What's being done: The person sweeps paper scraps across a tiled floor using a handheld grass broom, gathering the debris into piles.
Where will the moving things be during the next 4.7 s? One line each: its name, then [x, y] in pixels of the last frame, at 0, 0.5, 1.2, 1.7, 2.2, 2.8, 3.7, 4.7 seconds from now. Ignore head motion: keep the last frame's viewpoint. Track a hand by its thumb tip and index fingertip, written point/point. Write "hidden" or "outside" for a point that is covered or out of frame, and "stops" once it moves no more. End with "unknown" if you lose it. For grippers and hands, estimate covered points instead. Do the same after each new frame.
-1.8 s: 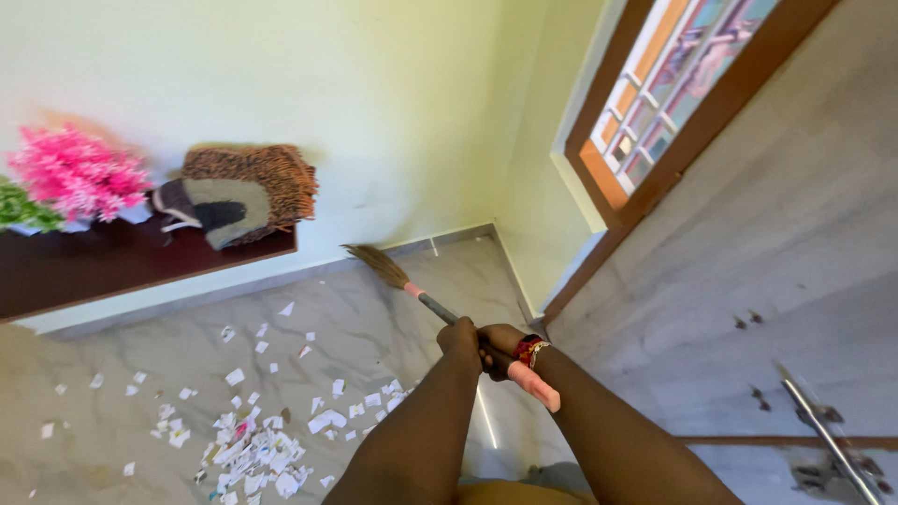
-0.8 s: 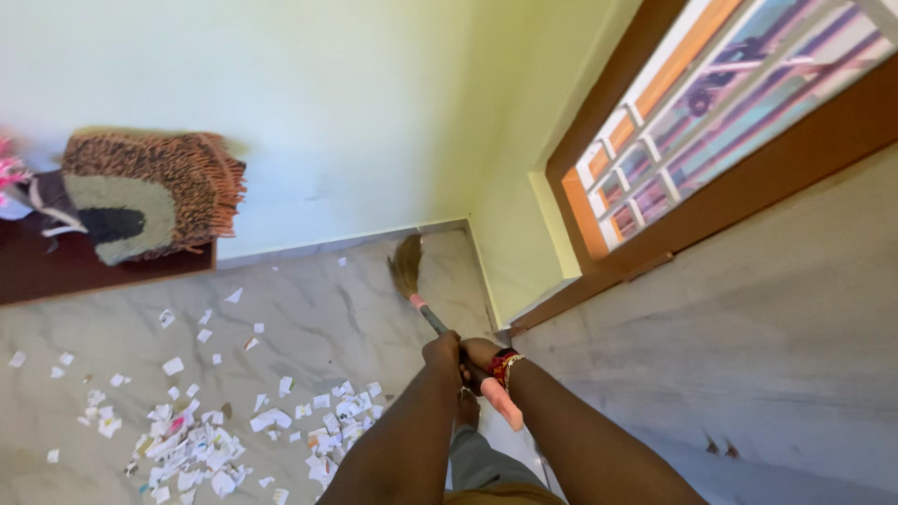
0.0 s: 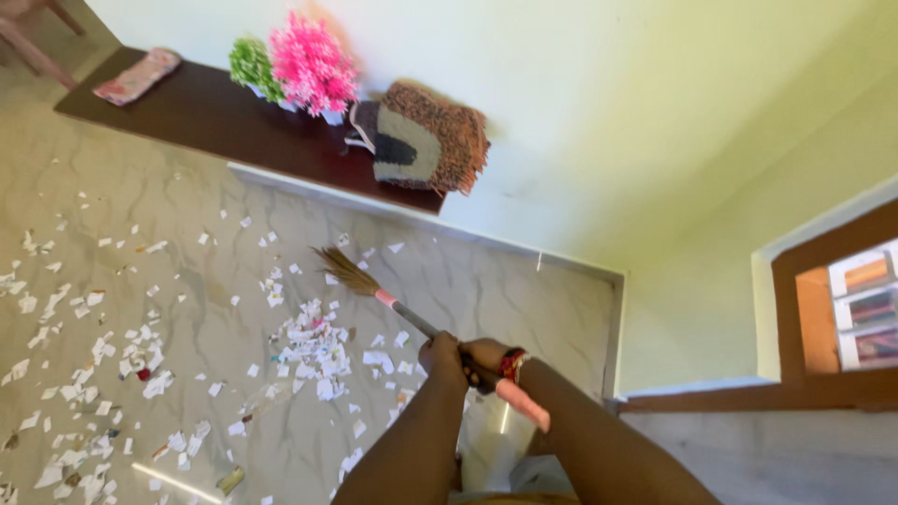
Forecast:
grass broom with pink and grey handle: [400, 309] [456, 259] [365, 343] [334, 414] [414, 389] [423, 476] [423, 417] outside
left hand: [449, 336]/[451, 338] [477, 282]/[478, 290] [412, 338]/[418, 338] [401, 399]/[401, 398] [469, 417]/[463, 412] [458, 474]/[467, 481] [451, 438]/[456, 445] outside
right hand: [455, 349]/[462, 363] [474, 282]/[468, 293] [423, 343]/[433, 343] [404, 398]/[425, 403] [471, 423]/[481, 441] [458, 493]/outside [449, 451]/[448, 471] outside

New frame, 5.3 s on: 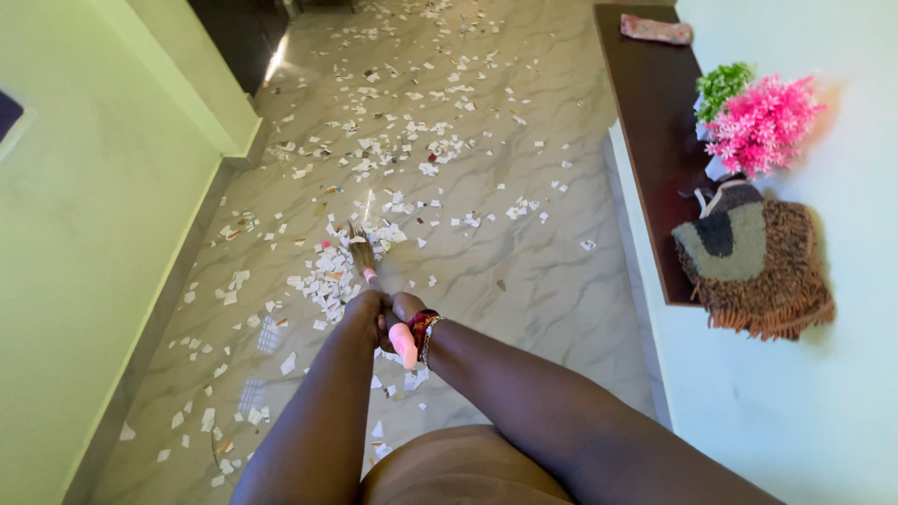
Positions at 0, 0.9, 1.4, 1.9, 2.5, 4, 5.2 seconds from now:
grass broom with pink and grey handle: [372, 282] [299, 434] [315, 499] [373, 390] [352, 278] [451, 346] [382, 167]
left hand: [387, 297]/[385, 301] [336, 415]/[347, 417] [341, 466]/[352, 469] [382, 381]/[394, 382] [386, 288]/[394, 290] [451, 331]/[451, 368] [414, 183]/[413, 190]
right hand: [380, 299]/[374, 303] [347, 419]/[364, 423] [359, 465]/[370, 465] [402, 362]/[410, 364] [386, 287]/[394, 298] [462, 305]/[466, 299] [421, 174]/[425, 178]

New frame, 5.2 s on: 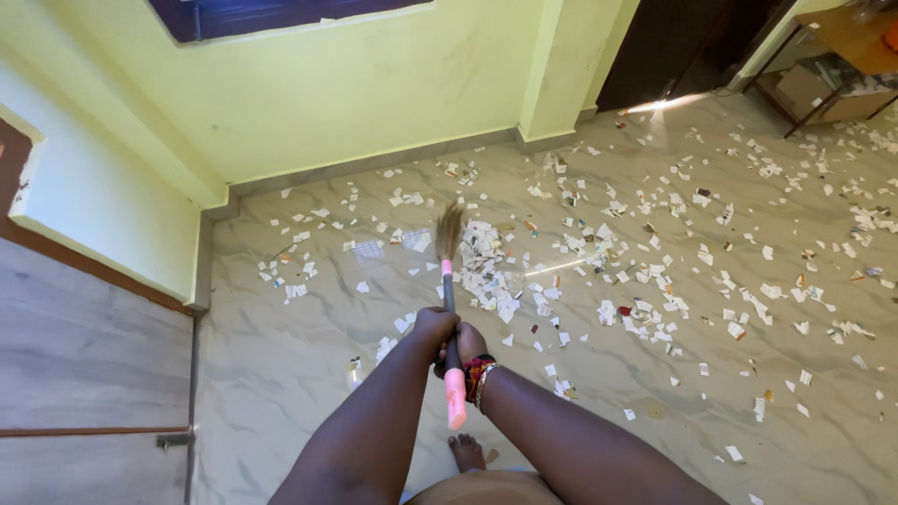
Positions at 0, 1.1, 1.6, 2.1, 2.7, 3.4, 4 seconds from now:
grass broom with pink and grey handle: [448, 279] [317, 447] [397, 398] [467, 337] [497, 283] [404, 272] [269, 238]
left hand: [455, 320]/[455, 321] [346, 436]/[319, 448] [427, 389]/[415, 396] [492, 345]/[464, 339] [498, 314]/[489, 319] [394, 298]/[385, 303] [280, 265]/[286, 269]
right hand: [451, 325]/[442, 332] [355, 438]/[353, 446] [434, 398]/[429, 401] [498, 354]/[495, 353] [484, 309]/[484, 312] [379, 290]/[374, 296] [274, 267]/[264, 275]

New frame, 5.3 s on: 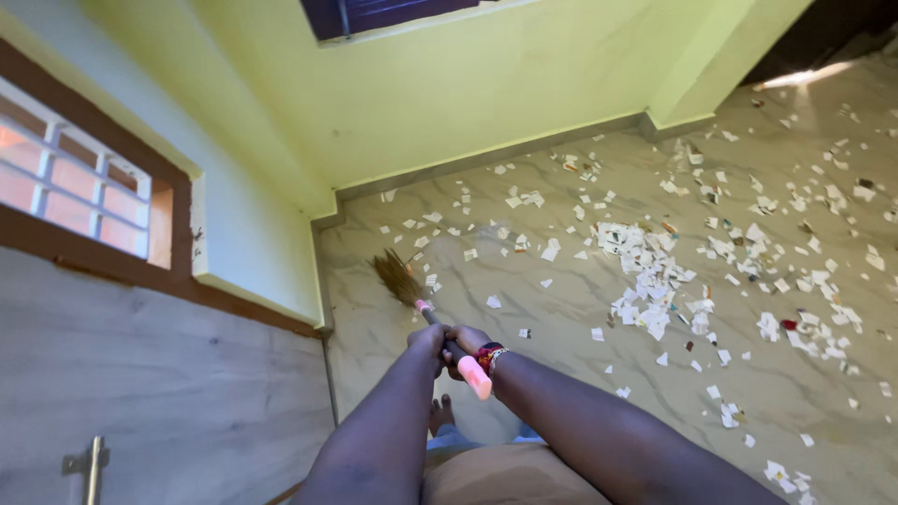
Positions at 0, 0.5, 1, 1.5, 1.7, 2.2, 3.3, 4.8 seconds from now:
grass broom with pink and grey handle: [427, 313] [523, 281] [579, 244] [496, 231] [437, 217] [366, 209] [592, 219] [412, 248]
left hand: [446, 327]/[446, 336] [528, 308]/[527, 313] [565, 271]/[558, 278] [495, 252]/[493, 261] [446, 235]/[445, 244] [387, 226]/[387, 236] [576, 243]/[572, 245] [431, 264]/[428, 272]
right hand: [446, 334]/[442, 343] [526, 313]/[517, 316] [558, 269]/[549, 275] [496, 246]/[486, 257] [442, 235]/[434, 245] [379, 225]/[374, 232] [570, 233]/[560, 239] [432, 271]/[426, 272]

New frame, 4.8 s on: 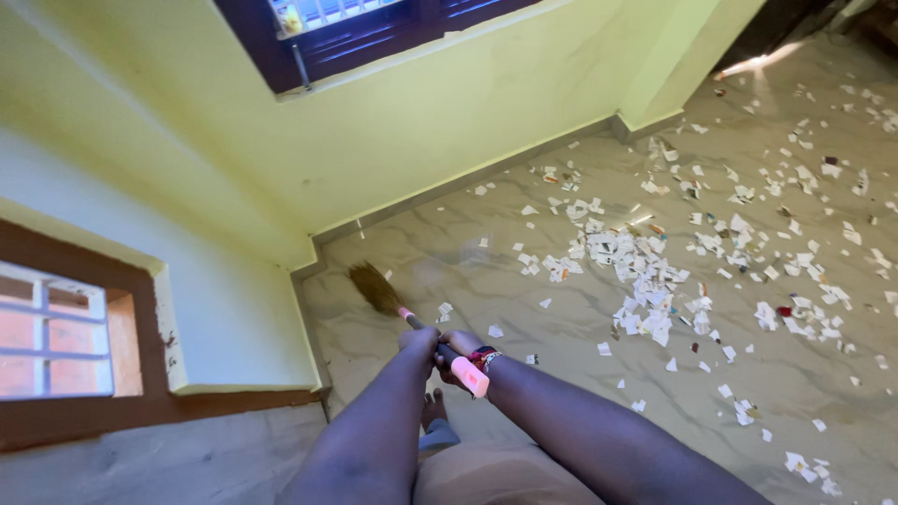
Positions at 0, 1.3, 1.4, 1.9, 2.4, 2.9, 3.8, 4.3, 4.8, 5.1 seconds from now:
grass broom with pink and grey handle: [411, 320] [646, 285] [634, 294] [671, 301] [799, 279] [889, 235] outside [828, 406] [804, 334] [842, 290]
left hand: [434, 334]/[432, 341] [659, 320]/[647, 319] [651, 323]/[640, 324] [689, 330]/[678, 335] [802, 311]/[797, 313] [879, 276]/[869, 279] [880, 361]/[866, 359] [818, 399]/[797, 398] [785, 340]/[765, 347] [826, 315]/[806, 318]
right hand: [436, 342]/[431, 345] [676, 329]/[669, 337] [665, 334]/[660, 340] [693, 341]/[689, 344] [830, 315]/[820, 323] outside outside/[867, 358] [802, 359]/[786, 356] [802, 333]/[798, 327] [848, 309]/[845, 306]

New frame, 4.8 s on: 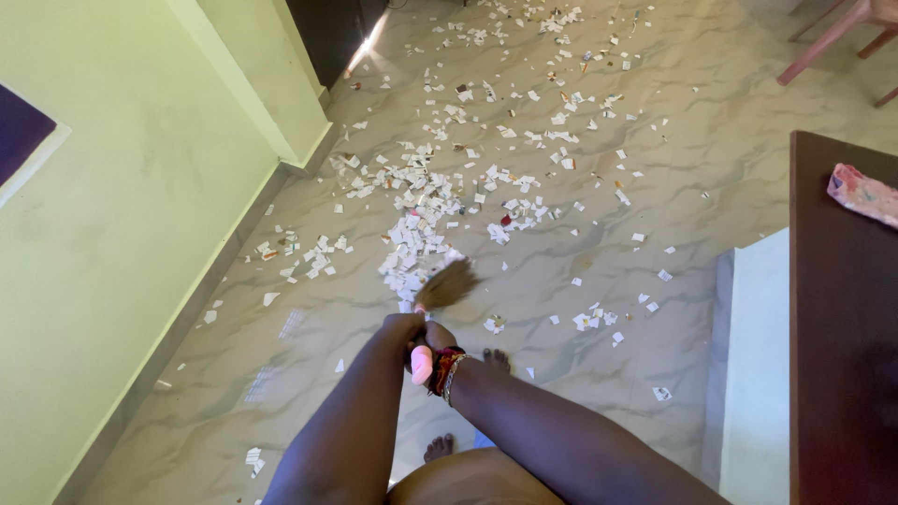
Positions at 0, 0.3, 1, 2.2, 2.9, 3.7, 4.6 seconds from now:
grass broom with pink and grey handle: [421, 310] [418, 257] [411, 233] [464, 278] [443, 186] [481, 261] [701, 492]
left hand: [420, 321]/[416, 334] [431, 278]/[425, 288] [414, 261]/[415, 270] [470, 270]/[476, 276] [463, 210]/[463, 218] [495, 310]/[493, 305] outside
right hand: [409, 318]/[401, 319] [423, 275]/[417, 277] [412, 259]/[407, 275] [492, 263]/[496, 271] [473, 209]/[467, 222] [491, 324]/[483, 340] outside

